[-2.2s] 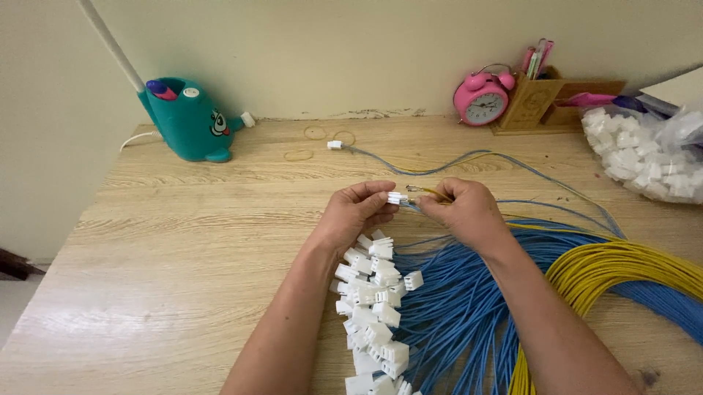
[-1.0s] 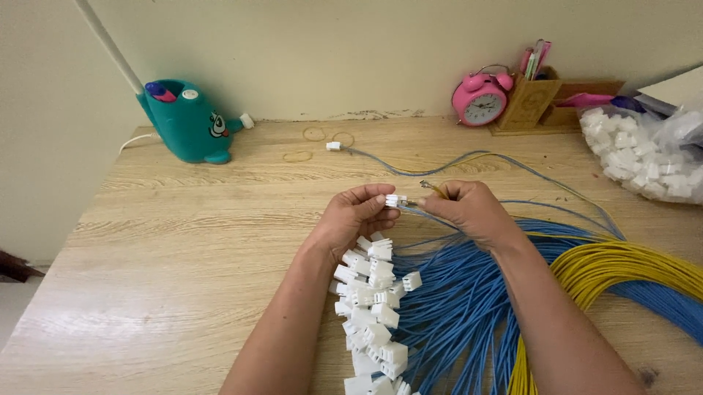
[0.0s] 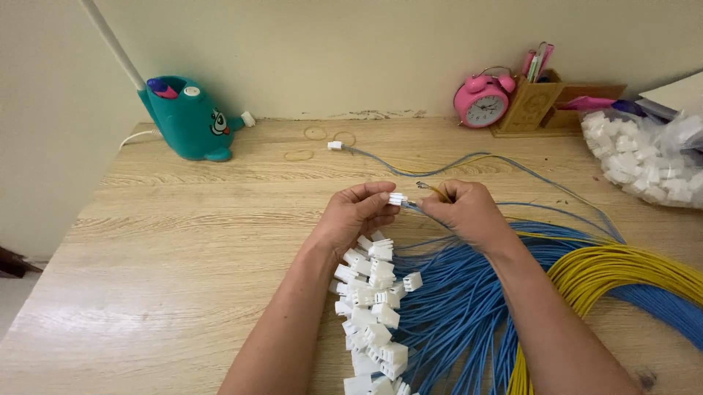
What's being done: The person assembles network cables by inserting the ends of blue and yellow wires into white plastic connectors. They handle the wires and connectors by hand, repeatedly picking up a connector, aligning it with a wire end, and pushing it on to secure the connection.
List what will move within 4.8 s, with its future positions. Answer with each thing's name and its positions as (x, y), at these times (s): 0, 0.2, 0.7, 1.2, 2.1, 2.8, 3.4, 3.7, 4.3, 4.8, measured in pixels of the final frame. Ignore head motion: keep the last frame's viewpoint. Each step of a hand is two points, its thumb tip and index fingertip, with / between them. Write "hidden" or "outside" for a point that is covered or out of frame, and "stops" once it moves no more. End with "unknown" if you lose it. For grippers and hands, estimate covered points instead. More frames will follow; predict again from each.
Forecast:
white connector with blue wire: (395, 199) (398, 200) (400, 201) (404, 201) (404, 187) (402, 191) (403, 184) (403, 184) (406, 180) (406, 177)
few yellow wires with metal terminals: (436, 192) (430, 195) (427, 194) (426, 195) (415, 199) (417, 201) (414, 193) (414, 194) (422, 189) (423, 189)
left hand: (388, 198)/(392, 186) (392, 200)/(396, 190) (394, 199)/(397, 188) (396, 200)/(400, 189) (392, 214)/(391, 204) (409, 254)/(405, 245) (389, 203)/(390, 192) (392, 203)/(393, 195) (378, 197)/(383, 186) (378, 198)/(386, 185)
right hand: (421, 204)/(434, 212) (420, 203)/(431, 215) (415, 202)/(423, 208) (412, 201)/(420, 209) (409, 208)/(411, 219) (411, 207)/(415, 208) (417, 199)/(413, 196) (414, 203)/(416, 202) (422, 187)/(422, 199) (416, 194)/(419, 200)

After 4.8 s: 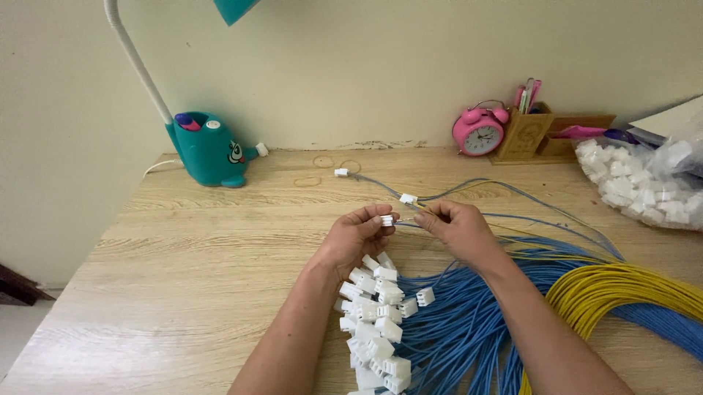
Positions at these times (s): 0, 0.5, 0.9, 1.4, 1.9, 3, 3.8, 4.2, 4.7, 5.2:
white connector with blue wire: (387, 221) (389, 223) (390, 223) (394, 225) (396, 226) (395, 228) (397, 226) (396, 217) (399, 212) (400, 229)
few yellow wires with metal terminals: (424, 211) (424, 212) (424, 214) (422, 220) (424, 220) (420, 220) (421, 218) (425, 216) (442, 211) (440, 203)
left hand: (382, 220)/(390, 208) (382, 225)/(390, 215) (384, 225)/(392, 215) (399, 231)/(401, 217) (399, 231)/(400, 217) (401, 232)/(402, 217) (403, 232)/(404, 218) (393, 227)/(392, 210) (446, 307)/(440, 276) (434, 265)/(432, 259)
right hand: (418, 216)/(421, 222) (416, 219)/(419, 225) (417, 216)/(420, 225) (414, 225)/(414, 224) (413, 224)/(415, 227) (413, 223)/(415, 230) (414, 219)/(415, 228) (422, 218)/(426, 221) (434, 218)/(436, 215) (438, 206)/(442, 203)

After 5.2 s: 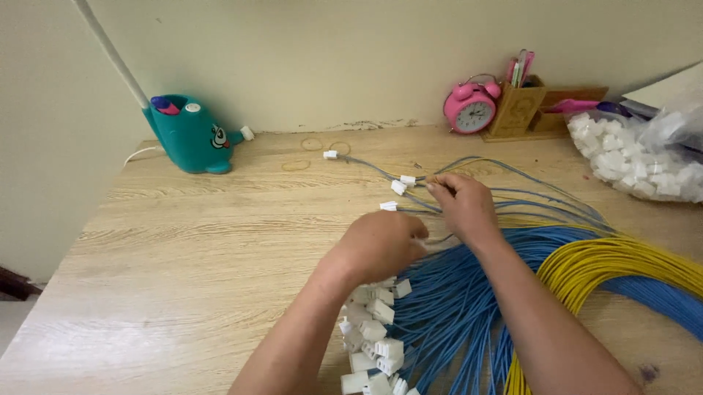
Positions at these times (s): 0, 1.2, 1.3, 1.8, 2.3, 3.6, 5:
few yellow wires with metal terminals: (431, 182) (416, 184) (416, 185) (417, 182) (410, 194) (408, 200) (409, 201)
left hand: (425, 245)/(423, 239) (371, 191)/(383, 195) (372, 191)/(383, 195) (380, 196)/(379, 189) (375, 201)/(379, 191) stops
right hand: (429, 185)/(433, 182) (420, 187)/(421, 186) (419, 185)/(422, 185) (421, 183)/(422, 184) (414, 190)/(411, 193) (413, 202)/(415, 203) (411, 203)/(416, 203)

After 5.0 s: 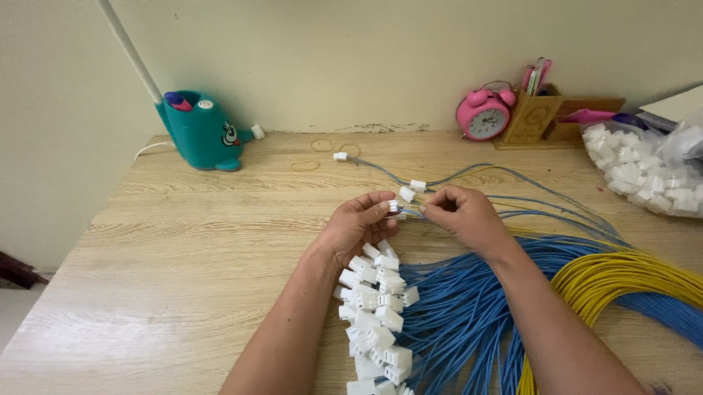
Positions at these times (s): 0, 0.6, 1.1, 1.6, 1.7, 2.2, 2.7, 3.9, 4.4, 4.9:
left hand: (388, 205)/(392, 196) (388, 206)/(391, 196) (391, 207)/(392, 197) (396, 211)/(397, 200) (395, 210)/(397, 199) (396, 209)/(398, 199) (398, 209)/(400, 198) (399, 209)/(401, 199) stops
right hand: (422, 208)/(427, 208) (424, 205)/(424, 208) (426, 205)/(425, 209) (420, 211)/(421, 212) (420, 213)/(422, 212) (420, 211)/(420, 213) (420, 211)/(420, 214) (420, 209)/(419, 216) (419, 211)/(418, 218) (417, 214)/(416, 221)

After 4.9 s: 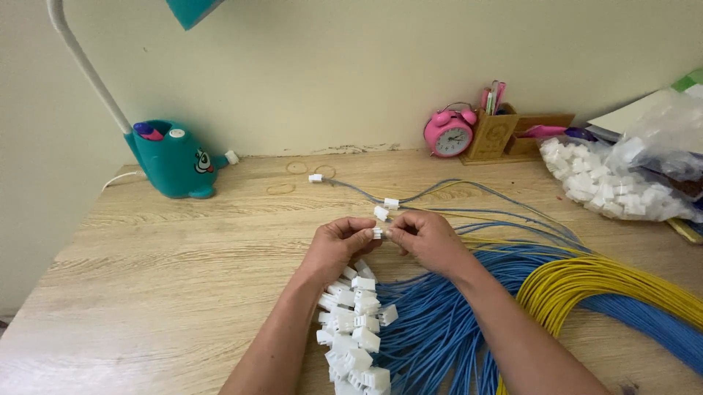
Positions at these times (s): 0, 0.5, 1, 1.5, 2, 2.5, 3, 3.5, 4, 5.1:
white connector with blue wire: hidden hidden (365, 283) (365, 283) (367, 279) (362, 248) (363, 236) stops
left hand: (374, 233)/(374, 222) (369, 233)/(370, 222) (368, 236)/(371, 227) (368, 237)/(371, 228) (366, 240)/(372, 231) (367, 239)/(372, 233) (365, 244)/(374, 235) (368, 245)/(375, 235) (356, 245)/(369, 229) (366, 233)/(367, 228)
right hand: (389, 232)/(389, 239) (388, 234)/(388, 237) (383, 254)/(383, 249) (385, 291)/(383, 286) (385, 286)/(385, 285) (381, 261)/(381, 263) (383, 251)/(381, 256) stops

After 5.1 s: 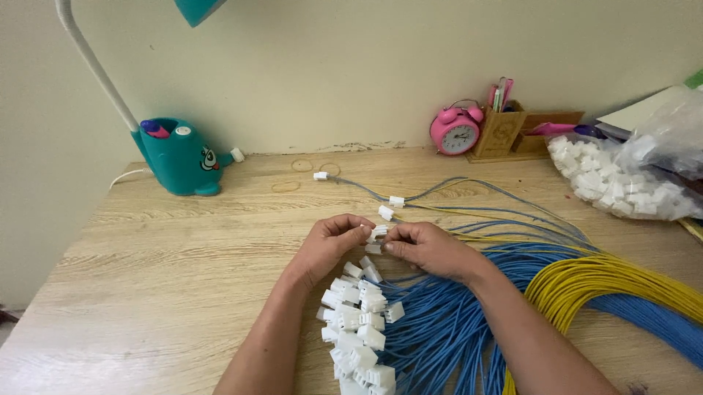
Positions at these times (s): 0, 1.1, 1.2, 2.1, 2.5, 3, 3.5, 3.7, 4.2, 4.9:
small bunch of yellow wires: hidden hidden hidden outside outside outside outside (505, 391) (465, 366) (392, 225)
left hand: (370, 230)/(372, 225) (364, 232)/(366, 222) (362, 227)/(365, 221) (365, 220)/(367, 226) (364, 221)/(366, 227) (366, 222)/(367, 223) (365, 222)/(368, 224) (365, 221)/(366, 230) (363, 222)/(366, 229) (365, 223)/(365, 211)
right hand: (386, 247)/(386, 252) (394, 237)/(391, 239) (394, 229)/(393, 230) (515, 345)/(509, 341) (546, 374)/(504, 381) (523, 375)/(504, 379) (517, 374)/(519, 373) (524, 342)/(505, 350) (506, 327)/(495, 335) (417, 225)/(423, 241)

